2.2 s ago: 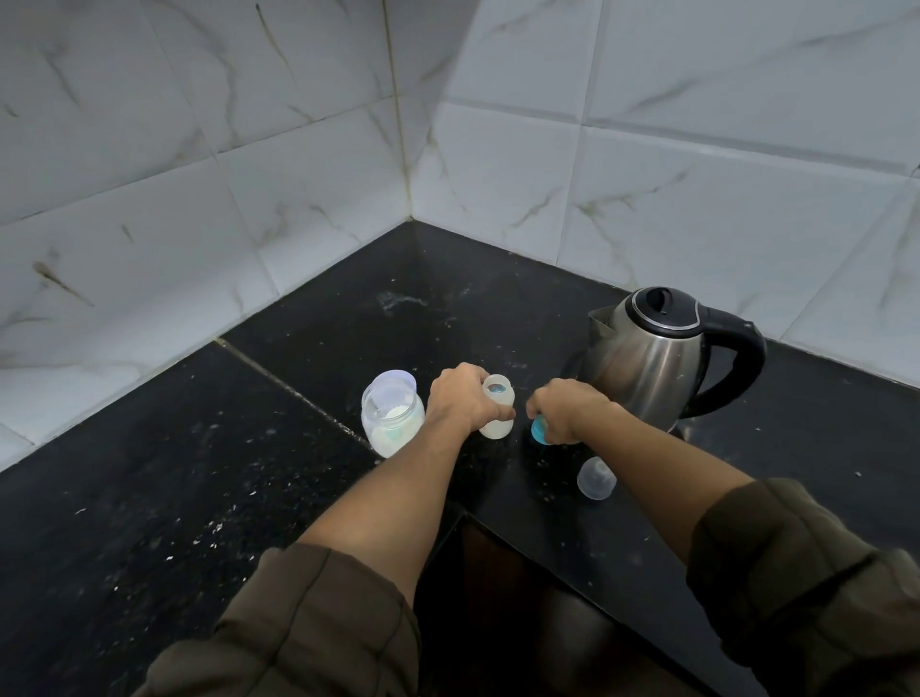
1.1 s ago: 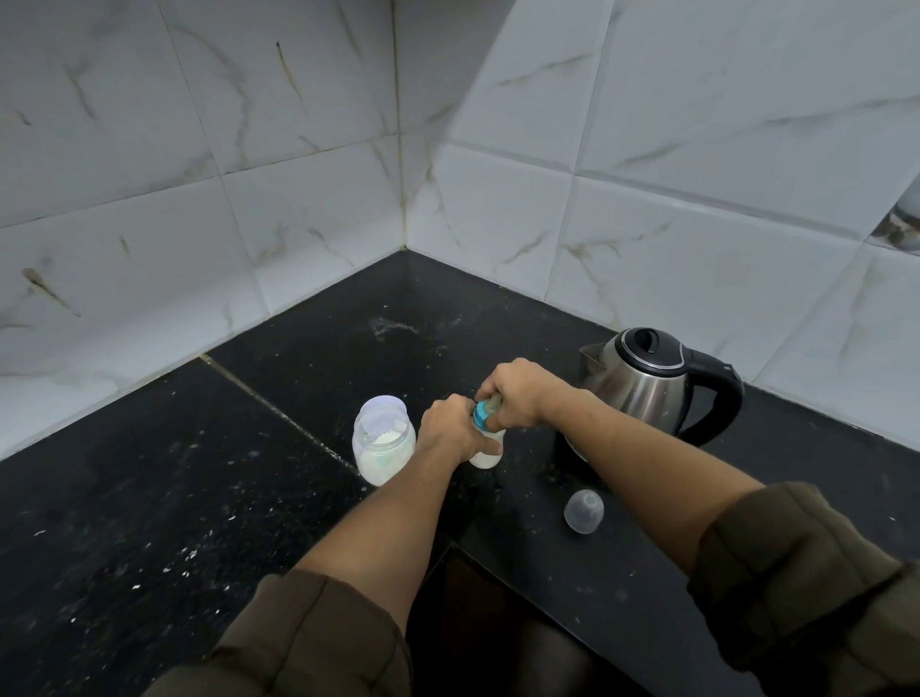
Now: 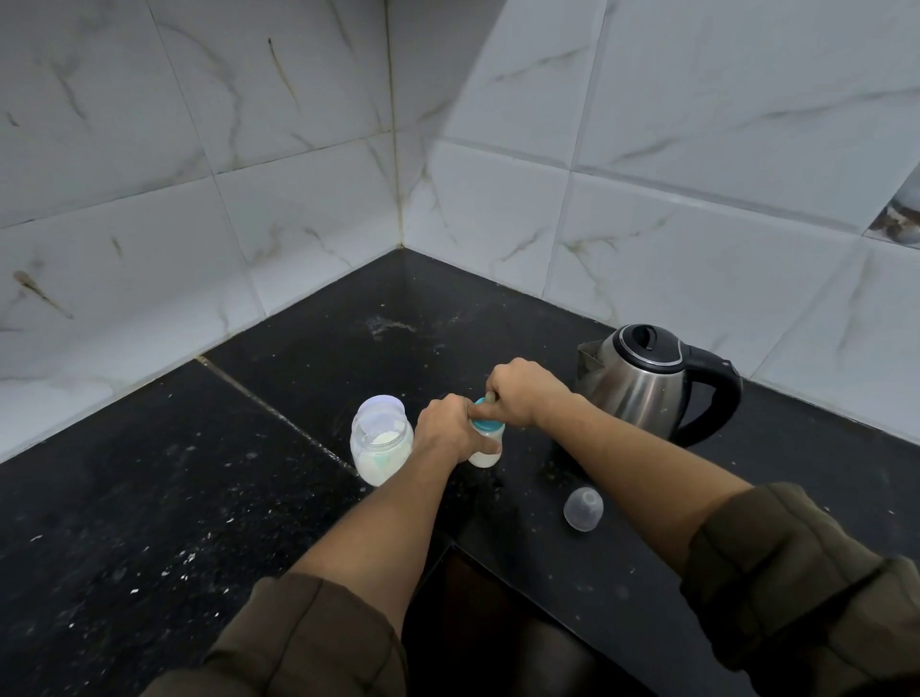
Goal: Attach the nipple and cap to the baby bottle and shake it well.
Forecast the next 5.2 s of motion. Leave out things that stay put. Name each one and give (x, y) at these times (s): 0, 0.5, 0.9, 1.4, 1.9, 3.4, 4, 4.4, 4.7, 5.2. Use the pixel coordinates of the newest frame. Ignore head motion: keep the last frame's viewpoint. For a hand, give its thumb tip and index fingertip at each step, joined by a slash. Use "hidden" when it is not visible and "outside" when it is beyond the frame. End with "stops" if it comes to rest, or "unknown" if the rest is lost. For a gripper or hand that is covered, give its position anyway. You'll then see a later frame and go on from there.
right hand: (469, 406)/(500, 407) (483, 423)/(492, 407) (470, 415)/(507, 405) (484, 419)/(497, 404) (484, 424)/(493, 408) (483, 426)/(486, 405) (479, 426)/(492, 408) (475, 417)/(506, 406) (492, 423)/(487, 398) (474, 414)/(509, 404)

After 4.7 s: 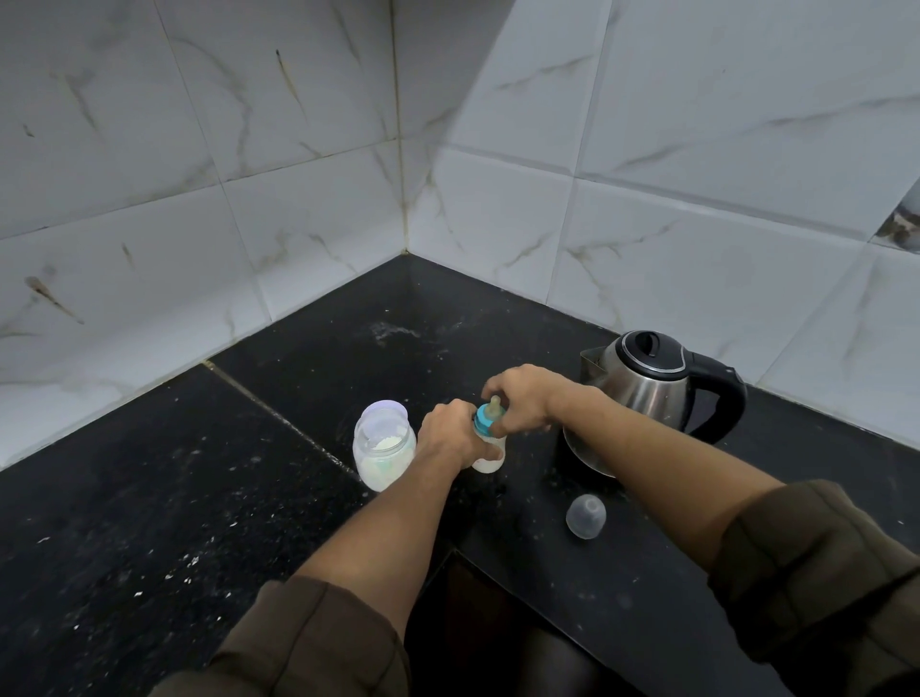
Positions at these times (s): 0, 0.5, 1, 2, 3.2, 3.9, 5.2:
clear plastic bottle cap: (585, 516) (585, 516) (585, 516) (585, 516) (585, 516) (583, 517) (492, 401)
right hand: (494, 430)/(490, 404) (477, 420)/(511, 410) (476, 418)/(511, 410) (482, 428)/(486, 400) (487, 429)/(506, 396) (581, 509)/(586, 476) (488, 410)/(490, 390)

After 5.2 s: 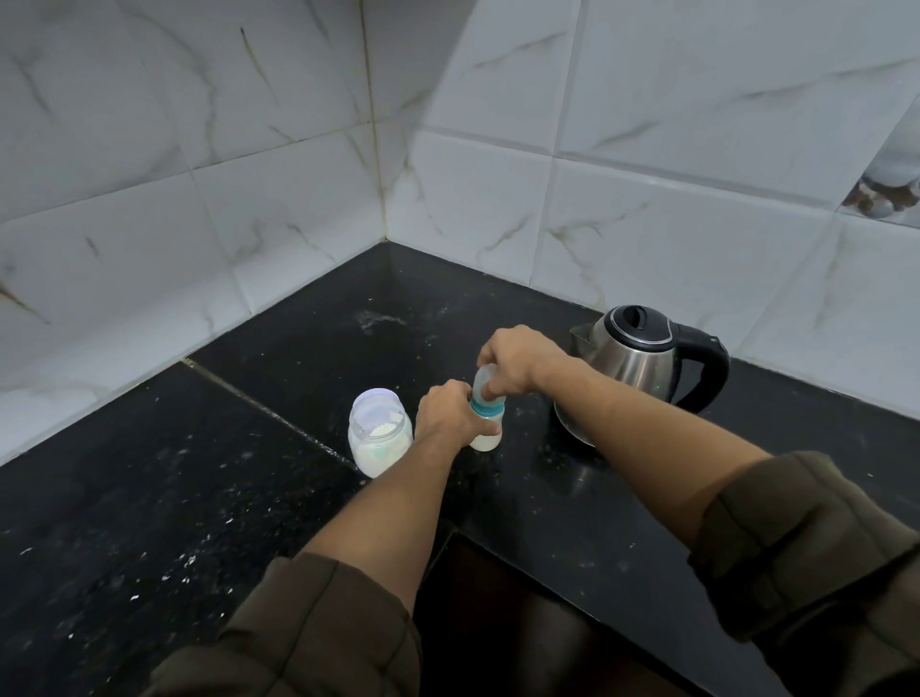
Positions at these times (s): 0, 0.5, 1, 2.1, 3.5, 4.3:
baby bottle with milk: (486, 433) (486, 433) (487, 431) (545, 200) (481, 218) (492, 204)
bottle nipple with blue ring: (487, 404) (488, 406) (487, 406) (591, 170) (495, 151) (516, 144)
clear plastic bottle cap: (486, 382) (485, 390) (484, 391) (611, 161) (499, 128) (526, 125)
left hand: (498, 426)/(473, 402) (496, 426)/(473, 405) (495, 426)/(474, 408) (452, 256)/(455, 254) (426, 236)/(419, 226) (422, 239)/(416, 226)
right hand: (483, 391)/(483, 371) (486, 399)/(486, 379) (486, 405)/(485, 384) (545, 173)/(592, 149) (490, 160)/(484, 140) (504, 158)/(502, 140)

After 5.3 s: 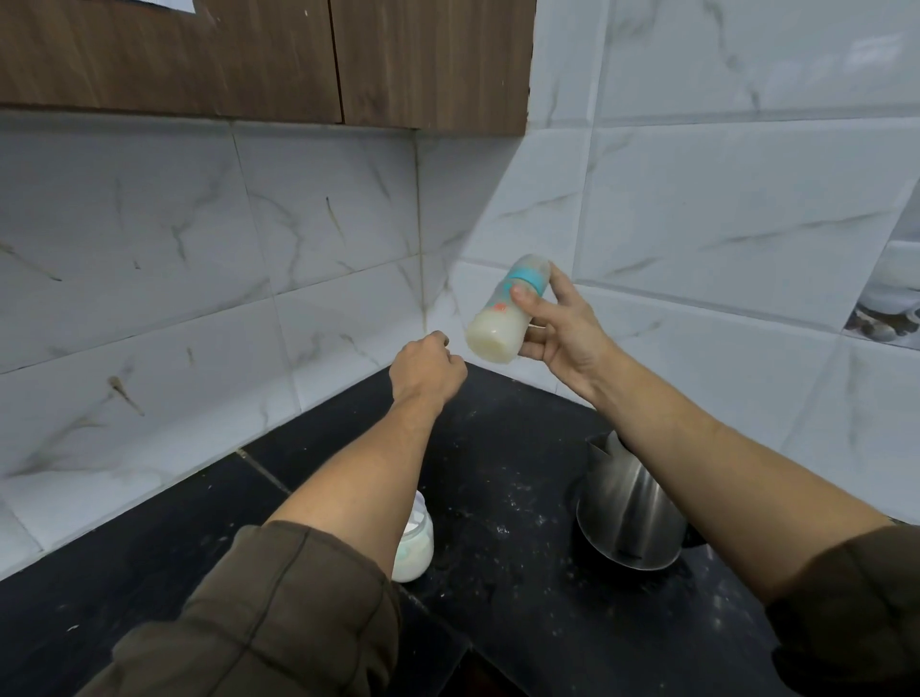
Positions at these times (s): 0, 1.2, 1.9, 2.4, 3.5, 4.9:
baby bottle with milk: (500, 325) (506, 335) (524, 298) (522, 301) (519, 295) (500, 334)
bottle nipple with blue ring: (526, 280) (528, 291) (568, 281) (561, 277) (559, 270) (520, 290)
clear plastic bottle cap: (533, 266) (535, 278) (579, 281) (571, 273) (569, 267) (526, 277)
right hand: (517, 285)/(530, 267) (514, 303)/(520, 283) (540, 273)/(545, 275) (531, 282)/(535, 277) (536, 265)/(540, 267) (507, 296)/(507, 290)

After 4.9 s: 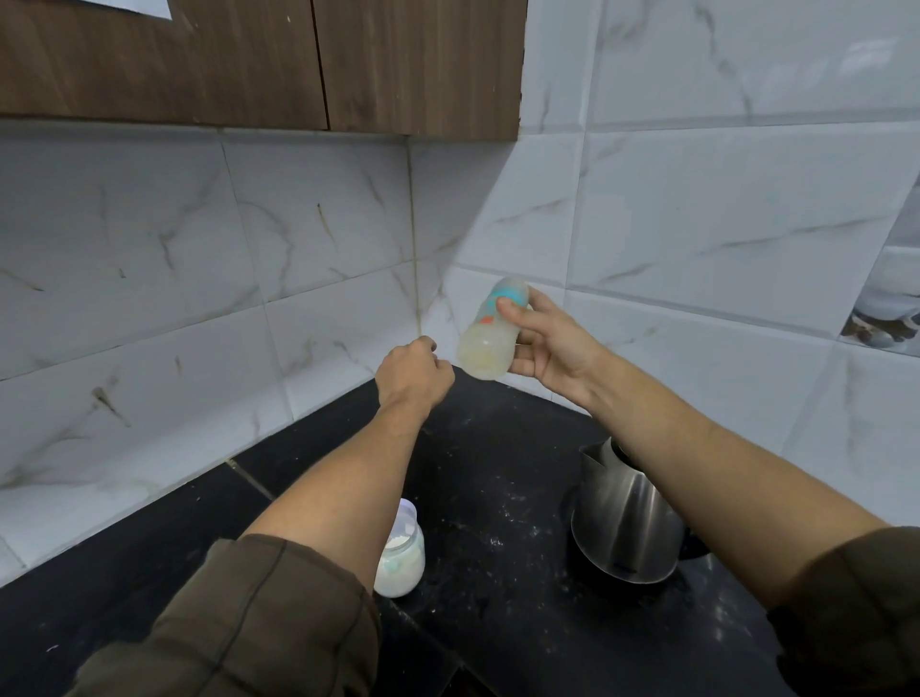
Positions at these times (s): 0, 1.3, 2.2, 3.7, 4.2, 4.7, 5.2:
baby bottle with milk: (489, 343) (503, 332) (508, 296) (491, 347) (494, 332) (507, 306) (509, 306)
bottle nipple with blue ring: (509, 299) (531, 294) (550, 274) (505, 295) (522, 290) hidden hidden
clear plastic bottle cap: (515, 286) (541, 285) (558, 272) (509, 280) (530, 280) hidden hidden
right hand: (495, 306)/(496, 298) (521, 291)/(524, 290) (522, 268)/(526, 271) (499, 304)/(500, 287) (506, 293)/(511, 284) (524, 277)/(520, 281) (524, 278)/(528, 292)

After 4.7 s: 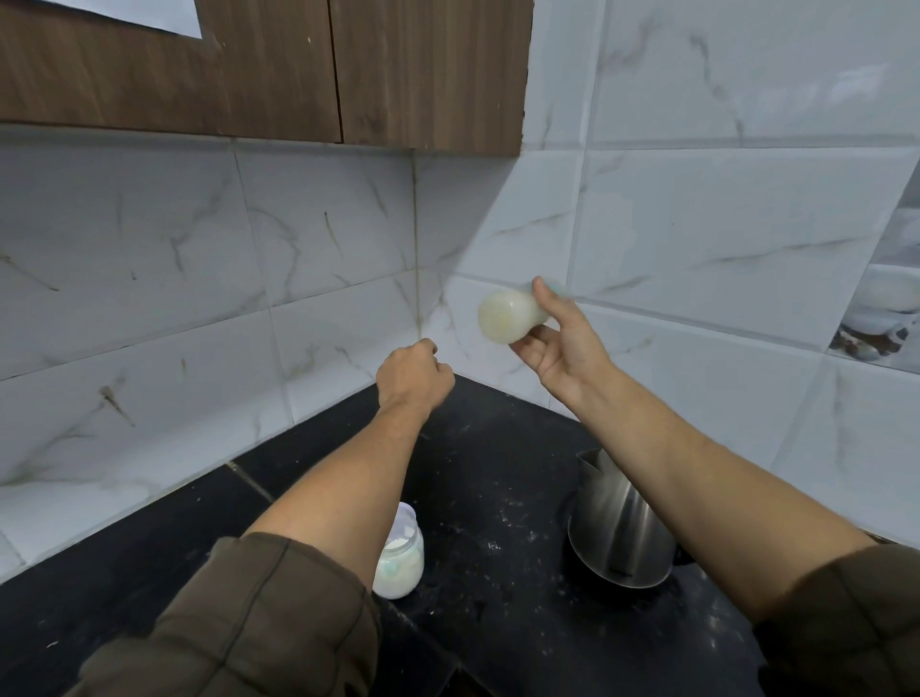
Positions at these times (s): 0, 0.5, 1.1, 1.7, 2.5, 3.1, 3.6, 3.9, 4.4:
baby bottle with milk: (510, 313) (512, 313) (490, 352) (524, 303) (511, 304) (482, 345) (483, 336) stops
bottle nipple with blue ring: hidden hidden (509, 306) (571, 287) (532, 294) (503, 300) (503, 291) stops
right hand: (527, 286)/(523, 290) (526, 286)/(530, 300) (495, 315)/(500, 303) (543, 274)/(546, 284) (529, 277)/(528, 288) (491, 305)/(495, 294) (500, 290)/(500, 285) (497, 299)/(496, 294) (505, 289)/(505, 285)

